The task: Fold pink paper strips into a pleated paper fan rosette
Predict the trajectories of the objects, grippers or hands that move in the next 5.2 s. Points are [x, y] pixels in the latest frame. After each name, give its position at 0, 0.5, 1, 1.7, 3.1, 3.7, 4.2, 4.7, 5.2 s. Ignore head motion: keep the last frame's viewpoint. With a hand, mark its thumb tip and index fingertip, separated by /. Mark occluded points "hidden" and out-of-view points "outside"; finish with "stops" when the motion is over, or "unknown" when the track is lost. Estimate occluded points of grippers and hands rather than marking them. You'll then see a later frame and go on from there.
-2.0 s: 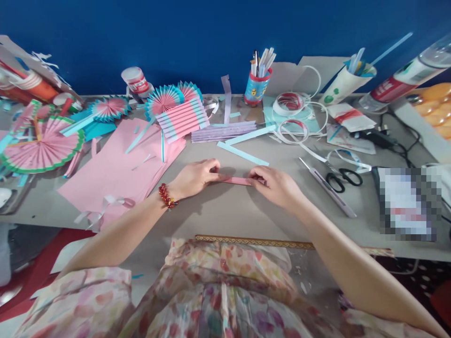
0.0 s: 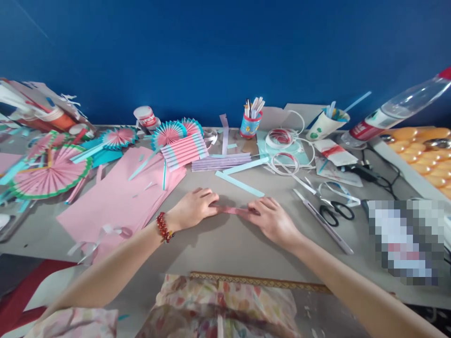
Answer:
folded pink paper strip: [233, 210] [237, 211] [239, 210] [240, 212] [236, 194] [231, 198] [231, 200] [225, 203] [228, 201]
left hand: [216, 209]/[226, 208] [230, 259]/[236, 212] [225, 258]/[234, 213] [222, 232]/[235, 214] [218, 190]/[218, 190] [230, 203]/[234, 192] [227, 194]/[227, 201] [238, 208]/[235, 211] [221, 191]/[224, 198]
right hand: [251, 214]/[238, 212] [258, 225]/[241, 212] [259, 232]/[247, 215] [257, 213]/[252, 218] [259, 202]/[257, 205] [259, 208]/[252, 209] [246, 210]/[243, 208] [240, 212]/[240, 218] [239, 210]/[240, 222]

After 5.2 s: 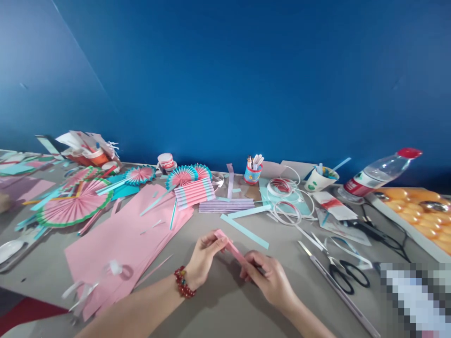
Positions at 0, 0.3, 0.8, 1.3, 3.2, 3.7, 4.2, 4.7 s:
folded pink paper strip: [233, 249] [235, 250] [232, 241] [240, 239] [205, 271] [206, 267] [209, 269] [208, 270]
black-handled scissors: [335, 264] [335, 264] [335, 264] [335, 264] hidden [251, 268] stops
left hand: [226, 237]/[229, 246] [222, 231]/[223, 239] [212, 223]/[214, 227] [217, 225]/[218, 226] [230, 238]/[230, 245] [233, 241]/[231, 248] [236, 244]/[232, 250] [235, 244]/[232, 252]
right hand: [243, 261]/[245, 275] [244, 259]/[246, 273] [249, 254]/[243, 259] [263, 248]/[253, 244] unknown

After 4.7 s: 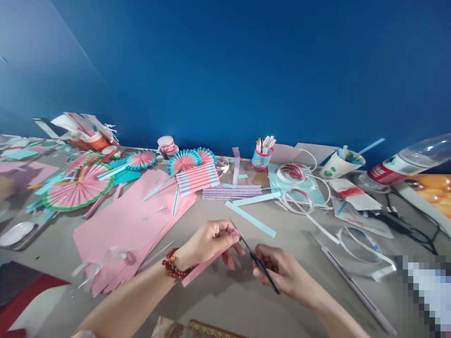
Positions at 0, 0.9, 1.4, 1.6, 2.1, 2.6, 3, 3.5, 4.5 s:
folded pink paper strip: [210, 260] [210, 262] [210, 265] [210, 264] [211, 267] [212, 266] [229, 263] [231, 252] [261, 265]
black-handled scissors: [255, 257] [255, 258] [253, 260] [253, 260] [253, 260] [264, 241] [267, 241] [245, 240] [269, 233]
left hand: [240, 235]/[237, 242] [239, 237]/[236, 244] [241, 242]/[237, 248] [241, 240]/[237, 247] [242, 242]/[237, 249] [241, 238]/[239, 245] [233, 225]/[232, 227] [225, 221]/[222, 219] [245, 263]/[263, 253]
right hand: [249, 270]/[265, 271] [246, 271]/[267, 271] [243, 274]/[264, 273] [244, 271]/[265, 271] [242, 272]/[263, 273] [256, 256]/[259, 256] [253, 257]/[252, 242] [236, 255]/[244, 253] [257, 249]/[255, 232]

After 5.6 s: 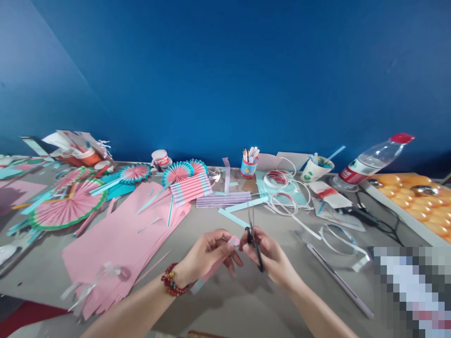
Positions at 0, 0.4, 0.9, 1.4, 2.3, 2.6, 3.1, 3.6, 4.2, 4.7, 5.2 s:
folded pink paper strip: [214, 266] [206, 257] [206, 257] [206, 257] [205, 259] [205, 259] [206, 262] [209, 259] [203, 255] [208, 256] [209, 246]
black-handled scissors: [253, 237] [241, 252] [242, 251] [241, 251] [239, 252] [239, 251] [240, 252] [245, 240] [258, 246] [258, 247] [254, 259]
left hand: [235, 243]/[236, 249] [226, 234]/[228, 238] [229, 237]/[229, 243] [229, 237]/[227, 242] [228, 239]/[224, 246] [228, 237]/[224, 244] [229, 240]/[228, 247] [228, 240]/[228, 245] [216, 226]/[217, 231] [216, 232]/[219, 220] [216, 227]/[219, 220]
right hand: [242, 247]/[246, 245] [239, 264]/[243, 268] [237, 264]/[247, 268] [235, 264]/[251, 268] [233, 268]/[249, 268] [231, 263]/[253, 265] [231, 267]/[251, 266] [238, 251]/[251, 254] [263, 251]/[265, 244] [272, 253]/[268, 242] unknown

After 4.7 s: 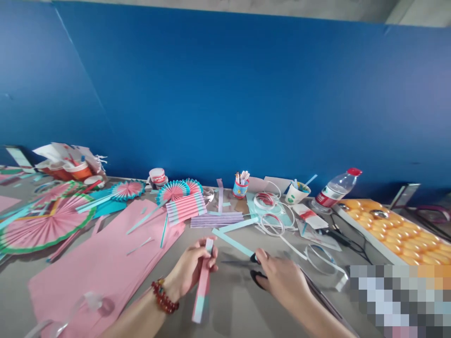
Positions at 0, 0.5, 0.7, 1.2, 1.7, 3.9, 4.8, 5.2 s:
folded pink paper strip: [204, 278] [205, 267] [204, 260] [198, 260] [201, 266] [231, 259] [231, 262] [235, 266]
black-handled scissors: [252, 267] [256, 284] [257, 293] stops
pleated pink paper with blue stripes: [186, 207] [186, 207] [186, 207] [181, 210] [184, 214] [236, 241] [244, 267] [247, 272]
left hand: [213, 252]/[214, 239] [212, 247]/[215, 239] [211, 241]/[215, 234] [206, 241]/[204, 235] [207, 244]/[211, 240] [241, 244]/[240, 245] [227, 232]/[239, 233] [236, 239]/[248, 237]

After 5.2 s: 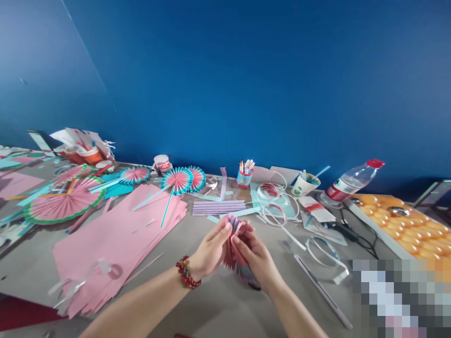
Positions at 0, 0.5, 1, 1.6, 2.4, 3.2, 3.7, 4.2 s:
pleated pink paper with blue stripes: [241, 255] [242, 255] [239, 256] [240, 254] [239, 251] [243, 241] [235, 237] [233, 243]
left hand: [232, 224]/[245, 224] [237, 227]/[243, 233] [234, 222]/[235, 232] [231, 218]/[235, 221] [230, 216]/[234, 219] [226, 211]/[232, 214] [230, 217]/[234, 226] [227, 214]/[233, 222]
right hand: [235, 236]/[229, 231] [234, 236]/[229, 231] [231, 237]/[228, 232] [232, 239]/[228, 232] [230, 240]/[225, 230] [242, 233]/[241, 233] [243, 244]/[232, 245] [242, 246]/[231, 245]

